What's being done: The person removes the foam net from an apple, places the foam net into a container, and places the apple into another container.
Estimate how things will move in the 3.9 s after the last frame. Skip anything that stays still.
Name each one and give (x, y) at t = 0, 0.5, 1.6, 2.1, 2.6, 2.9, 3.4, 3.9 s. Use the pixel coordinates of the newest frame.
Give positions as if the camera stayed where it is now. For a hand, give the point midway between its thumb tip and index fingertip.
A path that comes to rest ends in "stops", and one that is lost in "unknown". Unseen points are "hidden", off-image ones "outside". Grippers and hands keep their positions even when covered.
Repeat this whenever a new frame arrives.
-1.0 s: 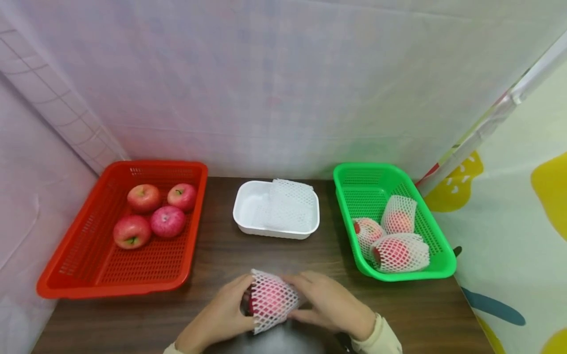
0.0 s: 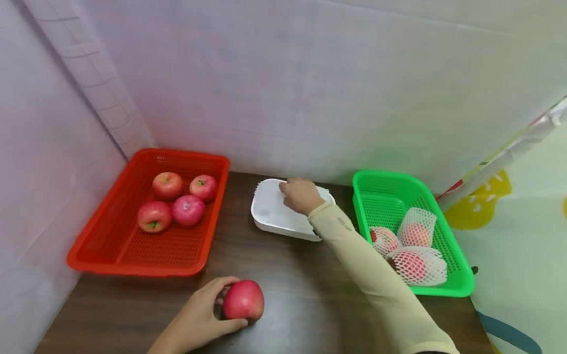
red apple: (244, 301) (241, 297) (189, 233) (183, 246) stops
white foam net: (417, 227) (417, 227) (417, 227) (417, 227) (417, 227) (417, 227) (416, 225) (405, 218)
left hand: (242, 300) (241, 296) (187, 233) (188, 236) (244, 293) (248, 295) (257, 307) (255, 310)
right hand: (284, 194) (298, 204) (320, 297) (323, 296) (324, 296) (356, 269) (419, 232) (401, 230)

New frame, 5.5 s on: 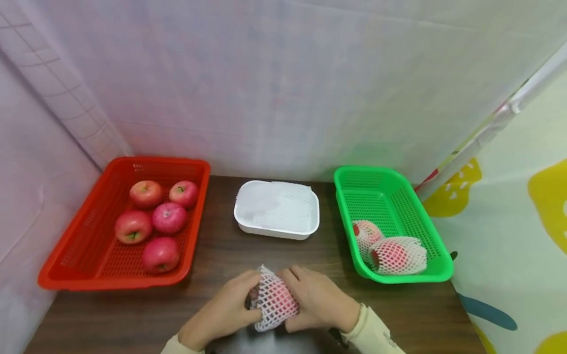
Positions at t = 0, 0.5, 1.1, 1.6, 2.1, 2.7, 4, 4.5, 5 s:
red-orange apple: (280, 299) (266, 298) (235, 288) (226, 295) (223, 294) (163, 249) (121, 260) stops
white foam net: (274, 299) (266, 303) (286, 275) (291, 185) (294, 199) stops
left hand: (263, 297) (255, 301) (231, 289) (221, 294) (219, 294) (160, 251) (193, 276) (214, 286) (218, 292)
right hand: (280, 299) (274, 297) (312, 263) (303, 194) (300, 213) (319, 260) (322, 278) (366, 225) (360, 232)

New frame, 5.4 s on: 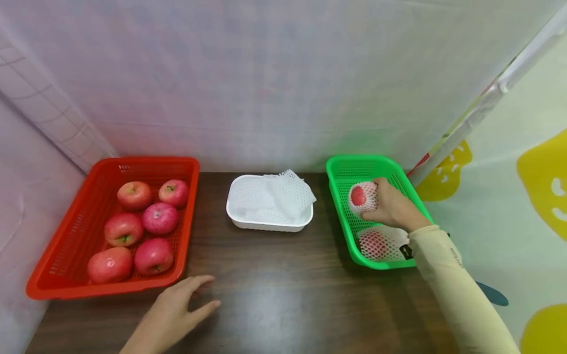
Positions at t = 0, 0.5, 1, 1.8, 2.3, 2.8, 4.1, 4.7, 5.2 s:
red-yellow apple: (364, 198) (316, 252) (290, 281) (267, 293) (247, 294) (224, 296) (155, 236) (166, 228) (155, 230)
white foam net: (366, 199) (317, 252) (291, 281) (272, 297) (276, 287) (279, 180) (264, 201) stops
left hand: (216, 290) (223, 291) (245, 297) (265, 294) (249, 291) (227, 295) (162, 235) (165, 231) (203, 279)
right hand: (363, 199) (318, 249) (293, 278) (269, 291) (287, 284) (291, 186) (305, 243) (310, 253) (309, 266)

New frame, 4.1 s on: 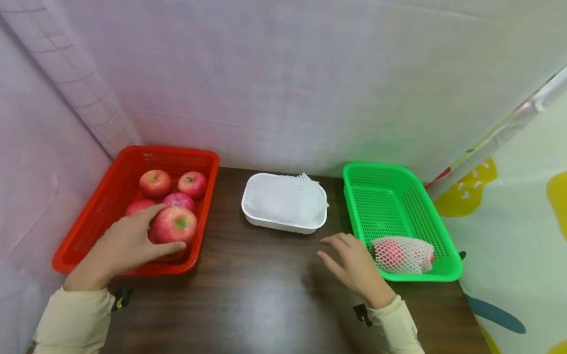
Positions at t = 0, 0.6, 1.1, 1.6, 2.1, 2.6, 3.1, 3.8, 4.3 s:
deep red apple: (389, 254) (389, 254) (389, 254) (389, 254) (385, 250) (363, 243) (288, 300) (272, 293) (243, 291)
white foam net: (397, 255) (397, 255) (397, 255) (397, 255) (384, 251) (364, 244) (288, 301) (277, 295) (294, 253)
left hand: (180, 225) (183, 221) (216, 272) (223, 276) (227, 278) (236, 280) (254, 292) (274, 292) (244, 289)
right hand: (317, 246) (321, 257) (319, 269) (375, 236) (375, 250) (355, 241) (286, 294) (272, 291) (304, 250)

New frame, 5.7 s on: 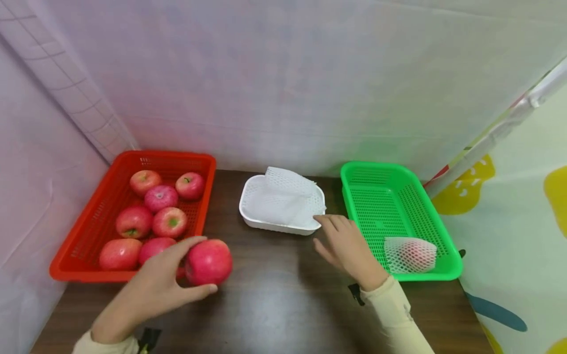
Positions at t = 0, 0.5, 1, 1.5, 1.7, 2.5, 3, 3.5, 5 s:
deep red apple: (209, 263) (189, 196) stops
pink-red streaked apple: (420, 255) (420, 255) (420, 255) (420, 255) (420, 255) (412, 246) (345, 262) (300, 280) (225, 281)
white foam net: (410, 255) (410, 255) (410, 255) (410, 255) (410, 255) (402, 246) (337, 267) (293, 288) (302, 226)
left hand: (211, 262) (188, 196) (199, 214) (243, 286) (242, 282) (243, 288) (247, 290) (269, 278) (223, 278)
right hand: (313, 226) (325, 246) (333, 253) (329, 264) (346, 251) (402, 244) (340, 256) (294, 273) (324, 207)

